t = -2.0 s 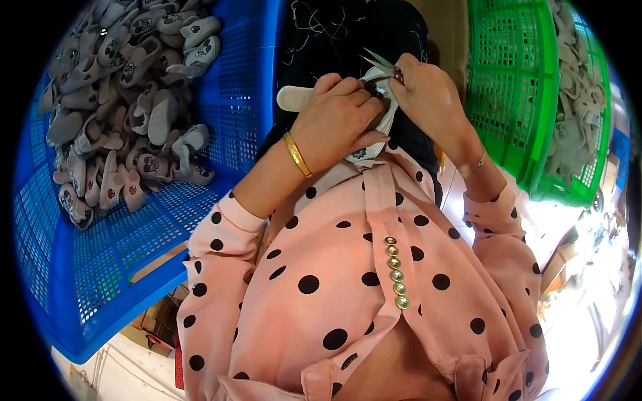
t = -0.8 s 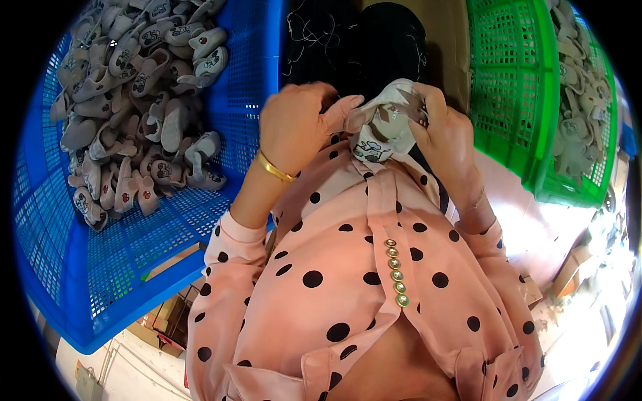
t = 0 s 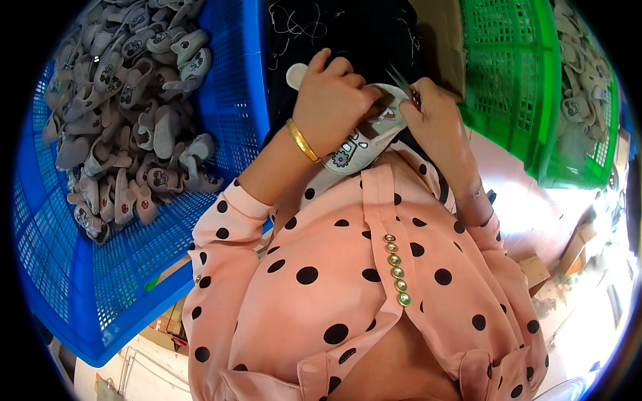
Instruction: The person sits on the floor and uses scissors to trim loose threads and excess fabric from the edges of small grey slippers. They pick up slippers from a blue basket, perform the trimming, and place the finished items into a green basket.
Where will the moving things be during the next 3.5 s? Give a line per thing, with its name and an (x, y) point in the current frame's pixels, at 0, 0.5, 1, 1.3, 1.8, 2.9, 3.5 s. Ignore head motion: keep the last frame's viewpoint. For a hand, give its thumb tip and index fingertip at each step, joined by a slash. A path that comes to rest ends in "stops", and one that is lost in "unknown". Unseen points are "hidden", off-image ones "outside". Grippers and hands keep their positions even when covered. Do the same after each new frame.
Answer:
metal thread scissors: (406, 88) (414, 88) (420, 95) (411, 88) (423, 85) (388, 88) (382, 90)
small grey slipper with tractor print: (369, 130) (371, 130) (396, 123) (399, 122) (398, 117) (363, 133) (363, 133)
left hand: (370, 107)/(374, 94) (368, 95)/(369, 89) (379, 112)/(375, 110) (387, 105)/(382, 103) (392, 109)/(392, 103) (360, 105)/(364, 100) (362, 107)/(363, 98)
right hand: (410, 101)/(417, 98) (412, 102)/(415, 100) (416, 102)/(421, 102) (413, 102)/(415, 99) (421, 96)/(416, 89) (403, 96)/(419, 86) (426, 99)/(423, 101)

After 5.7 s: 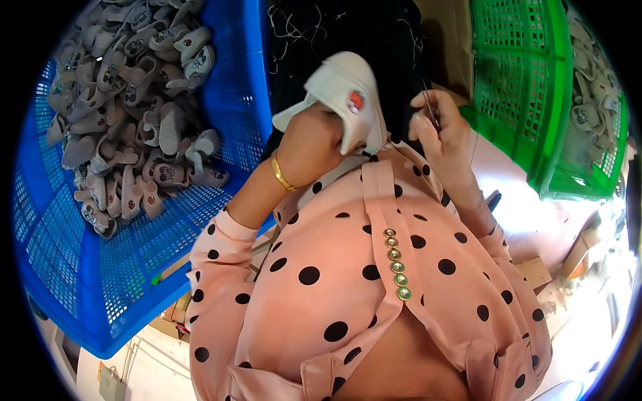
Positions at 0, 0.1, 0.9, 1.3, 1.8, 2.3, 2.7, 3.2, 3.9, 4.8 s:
metal thread scissors: (431, 110) (423, 123) (434, 93) (444, 54) (433, 68) (448, 78) (445, 64) (441, 95) (430, 172) (419, 150)
small grey slipper with tractor print: (348, 100) (340, 87) (360, 82) (362, 34) (367, 17) (394, 7) (376, 11) (382, 41) (399, 148) (400, 149)
left hand: (359, 141)/(364, 122) (363, 135)/(367, 114) (330, 83)/(330, 79) (236, 73)/(235, 59) (340, 41)/(341, 65) (405, 58)/(378, 51) (362, 48)/(350, 65) (352, 74)/(355, 80) (391, 176)/(391, 170) (398, 143)/(394, 137)
right hand: (404, 134)/(415, 112) (400, 138)/(416, 105) (408, 100)/(409, 67) (426, 57)/(406, 64) (430, 57)/(395, 67) (447, 61)/(420, 73) (436, 59)/(401, 59) (434, 92)/(393, 112) (423, 174)/(412, 191) (419, 161)/(445, 163)

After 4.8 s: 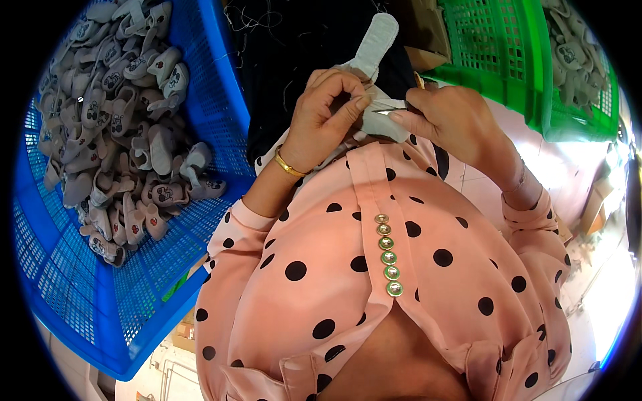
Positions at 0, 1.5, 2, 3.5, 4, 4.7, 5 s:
metal thread scissors: (395, 106) hidden hidden outside (293, 4) (401, 42) (397, 63)
small grey slipper with tractor print: (373, 108) (544, 83) hidden hidden hidden hidden hidden
small grey slipper with tractor print: hidden hidden hidden (182, 69) (224, 69) (355, 68) (348, 85)
left hand: (369, 103)/(363, 98) (377, 45)/(404, 36) (410, 42)/(431, 37) (190, 70)/(181, 70) (201, 77)/(205, 76) outside (311, 129)/(298, 82)
right hand: (396, 117)/(428, 114) (573, 146)/(556, 129) (604, 114)/(577, 101) outside (273, 24)/(247, 11) (376, 50)/(403, 71) (374, 72)/(405, 108)

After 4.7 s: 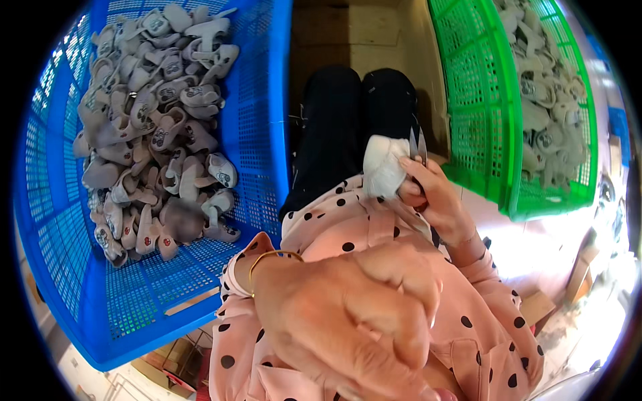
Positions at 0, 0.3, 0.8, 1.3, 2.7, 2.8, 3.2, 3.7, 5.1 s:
metal thread scissors: (418, 155) (413, 169) (409, 172) (403, 162) (404, 160) (401, 159) (413, 148) (403, 141) (409, 144)
small grey slipper with tractor print: (386, 168) (380, 179) (382, 184) (385, 178) (391, 179) (392, 179) (397, 178) stops
left hand: (390, 390)/(399, 377) (362, 205)/(363, 176) (370, 165)/(378, 157) (371, 157)/(376, 147) (384, 134)/(389, 129) (386, 135)/(390, 130) (379, 124)/(381, 118) (377, 179)/(385, 164) (382, 168)/(379, 161)
right hand: (402, 158)/(416, 175) (398, 174)/(413, 200) (396, 175)/(400, 198) (400, 172)/(413, 169) (404, 165)/(418, 167) (401, 166)/(418, 168) (401, 163)/(411, 150) (391, 156)/(398, 144) (394, 153)/(405, 147)

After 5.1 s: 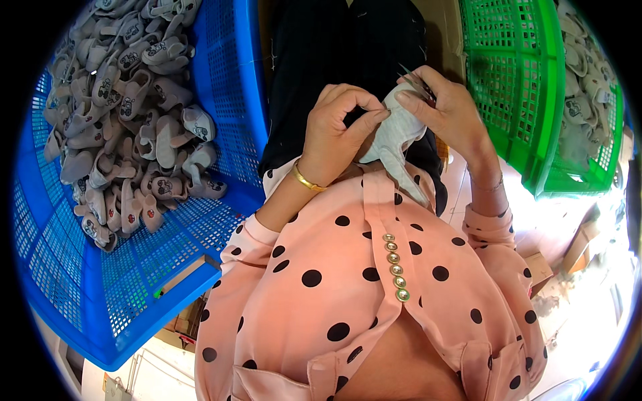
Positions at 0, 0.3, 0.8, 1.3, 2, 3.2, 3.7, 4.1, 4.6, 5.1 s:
metal thread scissors: (418, 86) (414, 83) (409, 85) (410, 83) (416, 83) (431, 131) (411, 90) (416, 83) (418, 95) (416, 85)
small grey slipper with tractor print: (397, 125) (396, 126) (387, 128) (387, 128) (391, 123) (392, 138) (365, 115) (379, 110) (389, 129) (378, 129)
left hand: (380, 117)/(377, 107) (380, 106)/(377, 103) (364, 124)/(362, 115) (360, 85)/(367, 94) (373, 76)/(361, 99) (385, 82)/(385, 87) (325, 152)/(324, 141) (363, 130)/(382, 116) (388, 138)/(385, 115) (373, 94)/(384, 83)
right hand: (397, 97)/(412, 89) (396, 96)/(413, 90) (391, 97)/(412, 92) (392, 94)/(413, 91) (397, 88)/(414, 91) (411, 148)/(425, 109) (402, 105)/(419, 79) (407, 100)/(420, 73) (421, 109)/(430, 111) (417, 98)/(427, 102)

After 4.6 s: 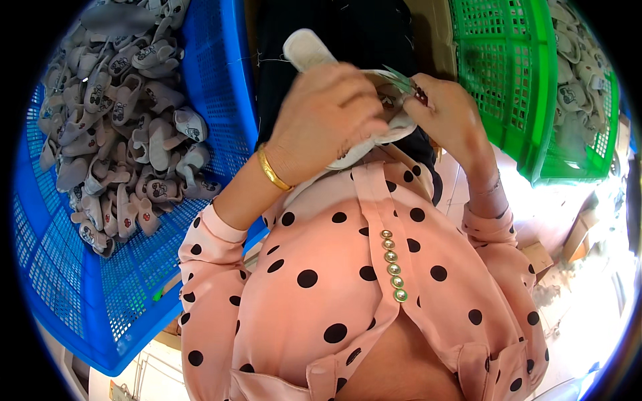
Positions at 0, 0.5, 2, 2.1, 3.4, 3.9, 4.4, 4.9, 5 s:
metal thread scissors: (407, 85) (404, 75) (397, 80) (397, 80) (397, 87) (410, 93) (417, 106) (401, 99) (401, 99)
small grey slipper with tractor print: (379, 120) (368, 121) (372, 137) (372, 136) (366, 137) (383, 142) (367, 140) stops
left hand: (378, 129)/(374, 106) (361, 86)/(373, 75) (364, 110)/(380, 96) (364, 111)/(380, 97) (354, 118)/(353, 111) (374, 120)/(373, 114) (372, 107)/(370, 103) stops
right hand: (411, 98)/(420, 100) (406, 88)/(417, 91) (400, 91)/(414, 95) (399, 92)/(413, 95) (399, 102)/(411, 104) (400, 97)/(410, 99) (421, 118)/(455, 122) (447, 121)/(438, 116) (446, 118)/(438, 116)

